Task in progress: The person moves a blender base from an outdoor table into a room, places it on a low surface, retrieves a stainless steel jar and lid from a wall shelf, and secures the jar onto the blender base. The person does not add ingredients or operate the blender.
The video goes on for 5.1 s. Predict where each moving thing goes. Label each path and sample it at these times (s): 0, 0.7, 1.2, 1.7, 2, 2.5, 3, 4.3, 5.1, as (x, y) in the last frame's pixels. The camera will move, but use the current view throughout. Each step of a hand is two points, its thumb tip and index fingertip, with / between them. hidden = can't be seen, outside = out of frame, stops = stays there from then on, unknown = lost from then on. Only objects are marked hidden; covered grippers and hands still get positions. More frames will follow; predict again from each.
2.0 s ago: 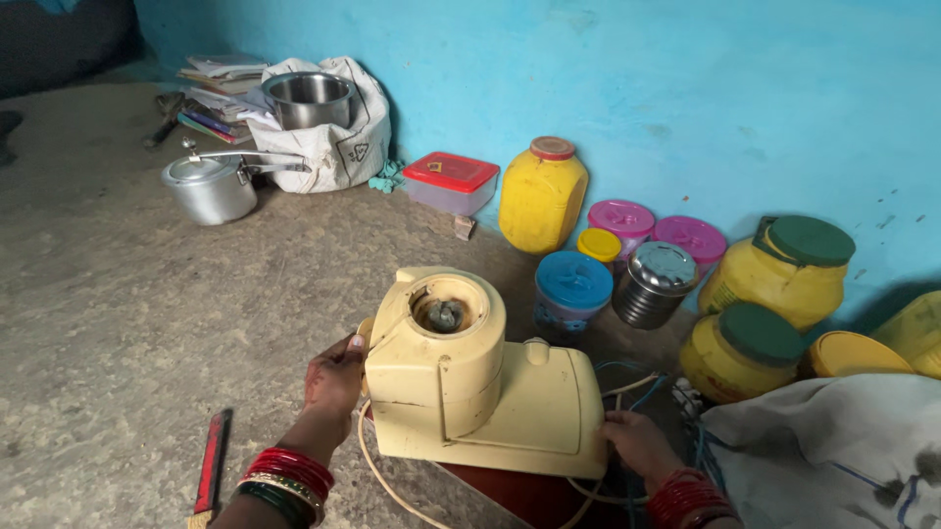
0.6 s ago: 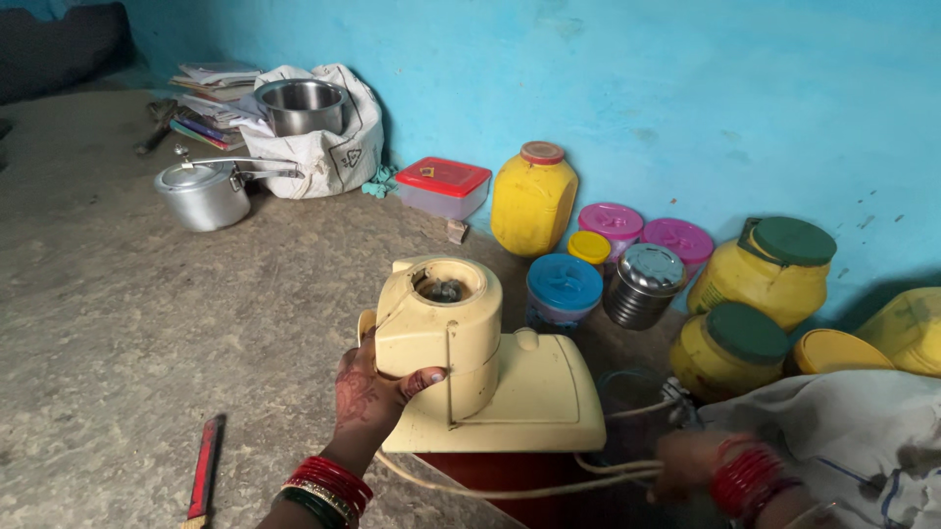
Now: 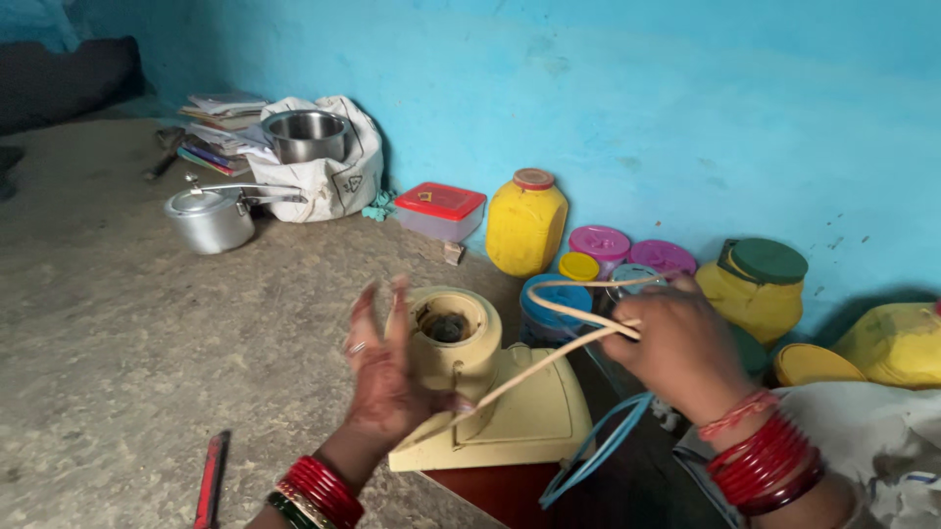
cream and blue power cord: (588, 335) (544, 328) (291, 269) (306, 297) (322, 301) (377, 284) (283, 281) (372, 311) (308, 353)
left hand: (468, 416)/(392, 278) (546, 352)/(539, 342) (260, 196)/(277, 207) (305, 225)/(319, 234) (355, 274)/(352, 277) (398, 279)/(405, 297) (241, 201)/(275, 229) (385, 323)/(399, 303) (318, 320)/(299, 317)
right hand: (607, 338)/(621, 326) (532, 333)/(528, 267) (560, 400)/(552, 359) (470, 482)/(470, 473) (442, 427)/(438, 432) (468, 298)/(458, 266) (512, 436)/(505, 382) (367, 257)/(368, 276) (499, 290)/(515, 281)

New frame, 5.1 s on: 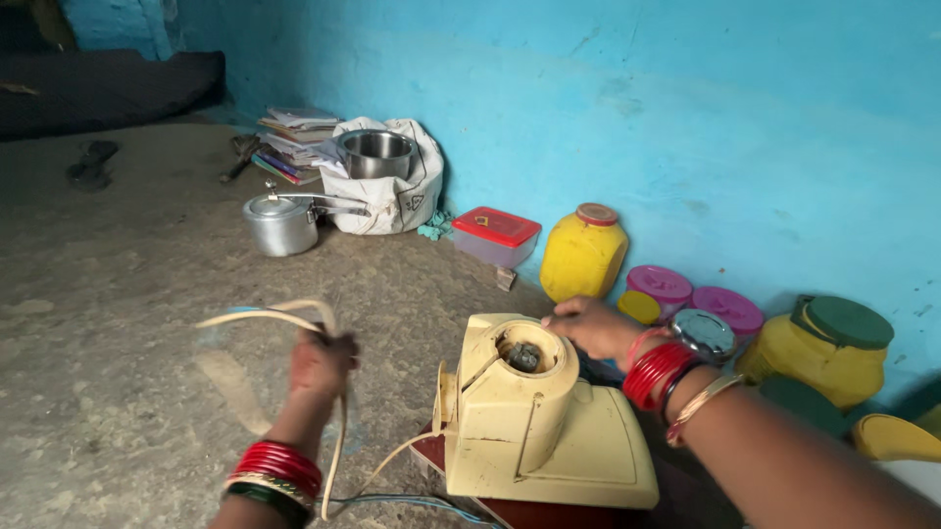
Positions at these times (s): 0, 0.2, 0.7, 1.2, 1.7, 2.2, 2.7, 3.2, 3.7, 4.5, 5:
cream blender base: (535, 423) (533, 418) (532, 414) (526, 412) (511, 416) (517, 425) (518, 424) (489, 439) stops
cream and blue power cord: (335, 367) (408, 382) (429, 378) (422, 364) (407, 348) (410, 356) (361, 372) (336, 299) (377, 241) (386, 299) (322, 349)
left hand: (352, 335)/(332, 330) (423, 371)/(413, 358) (442, 403)/(421, 378) (433, 380)/(414, 365) (418, 353)/(397, 348) (424, 375)/(418, 364) (372, 341)/(359, 340) (377, 296)/(357, 258) (455, 409)/(447, 412) (341, 288)/(363, 283) (309, 275)/(305, 260)
right hand: (544, 322)/(558, 314) (525, 330)/(533, 314) (544, 338)/(534, 310) (547, 345)/(549, 312) (536, 343)/(545, 311) (544, 352)/(546, 313) (537, 349)/(572, 308) (393, 291)/(395, 263) (471, 179)/(480, 188) (467, 231)/(517, 184) (370, 372)/(380, 373)

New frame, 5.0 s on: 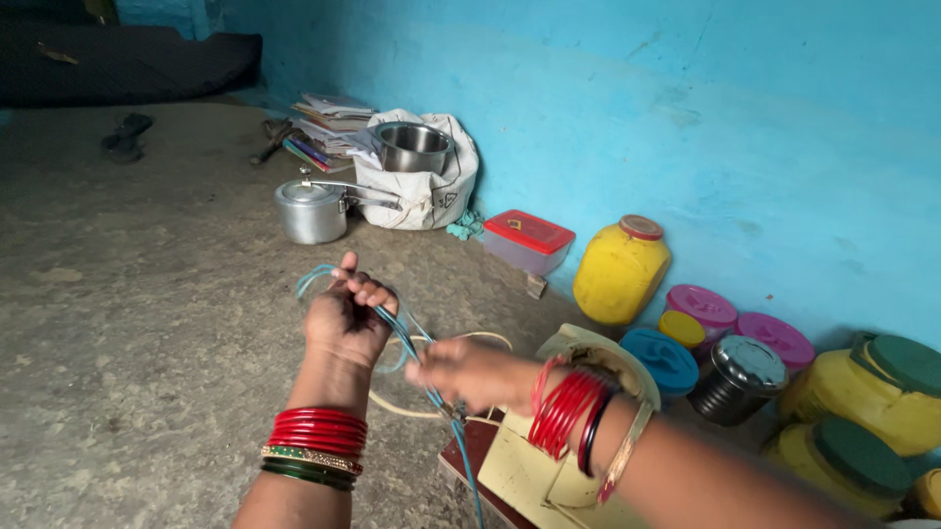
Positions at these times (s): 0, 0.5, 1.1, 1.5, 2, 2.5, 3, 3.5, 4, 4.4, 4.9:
cream blender base: (566, 463) (566, 463) (566, 463) (566, 463) (589, 444) (590, 441) (582, 454) (601, 452) stops
cream and blue power cord: (404, 345) (456, 334) (416, 349) (400, 347) (345, 383) stops
left hand: (354, 273)/(352, 258) (447, 300)/(474, 321) (397, 330)/(402, 325) (386, 387)/(377, 358) (488, 384)/(482, 384) (513, 386)/(485, 371) (502, 368)/(494, 357) (573, 352)/(549, 321) (610, 350)/(566, 302) (640, 236)/(601, 199) outside
right hand: (415, 375)/(420, 377) (470, 299)/(470, 312) (536, 323)/(540, 303) (557, 343)/(596, 312) (608, 362)/(608, 342) (614, 358)/(616, 339) (617, 366)/(620, 352) (602, 353)/(611, 326) (611, 350)/(605, 313) (687, 214)/(702, 180) outside

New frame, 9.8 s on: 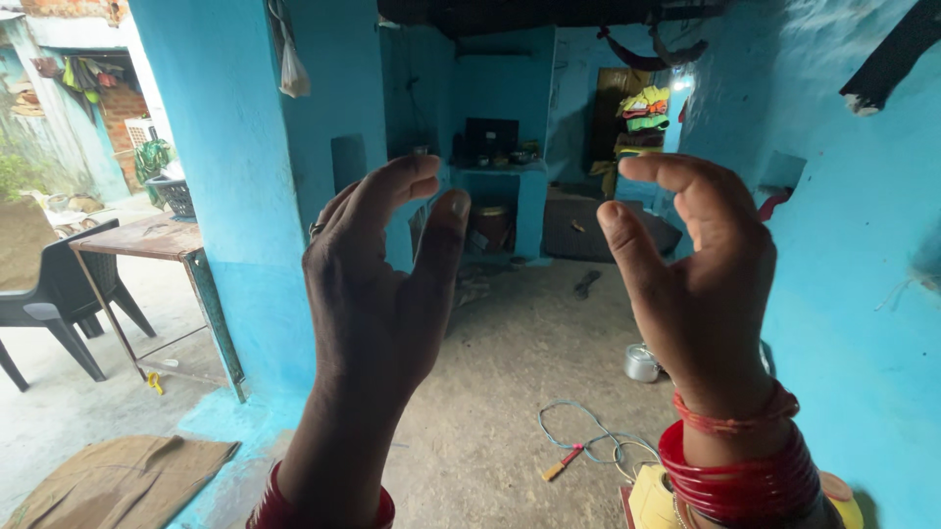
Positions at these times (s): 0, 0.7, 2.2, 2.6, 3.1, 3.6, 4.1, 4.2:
left hand: (459, 200)/(432, 159) (334, 282)/(292, 216) unknown
right hand: (605, 197)/(630, 160) (609, 283)/(649, 217) unknown

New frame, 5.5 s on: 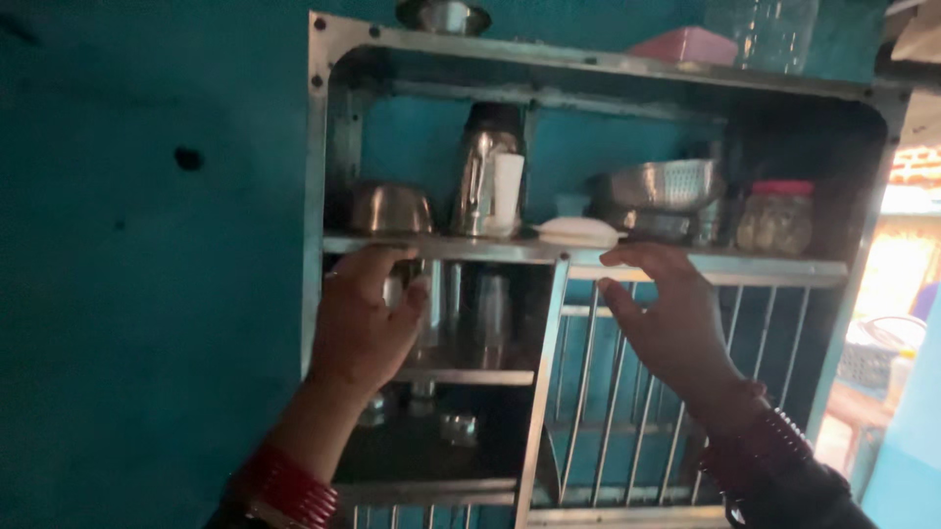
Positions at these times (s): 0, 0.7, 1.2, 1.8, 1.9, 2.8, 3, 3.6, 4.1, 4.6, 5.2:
steel blender jar with white handle: (490, 173) (490, 173) (485, 181) (506, 183) (497, 180) (496, 170) (499, 167) (589, 160) (570, 197) (538, 181) (520, 189)
left hand: (431, 277)/(417, 247) (461, 278)/(436, 235) (499, 226)/(483, 207) (531, 220)/(525, 202) (523, 217)/(514, 190) (501, 217)/(507, 188) (499, 216)/(514, 174) (538, 226)/(591, 193) (540, 232)/(567, 198) (538, 232)/(532, 205) (529, 232)/(504, 225)
right hand: (605, 289)/(609, 259) (554, 291)/(557, 237) (579, 258)/(584, 230) (582, 242)/(582, 217) (586, 242)/(586, 216) (605, 235)/(602, 201) (602, 222)/(599, 180) (572, 229)/(576, 165) (568, 232)/(556, 167) (548, 203)/(509, 186) (624, 248)/(628, 221)

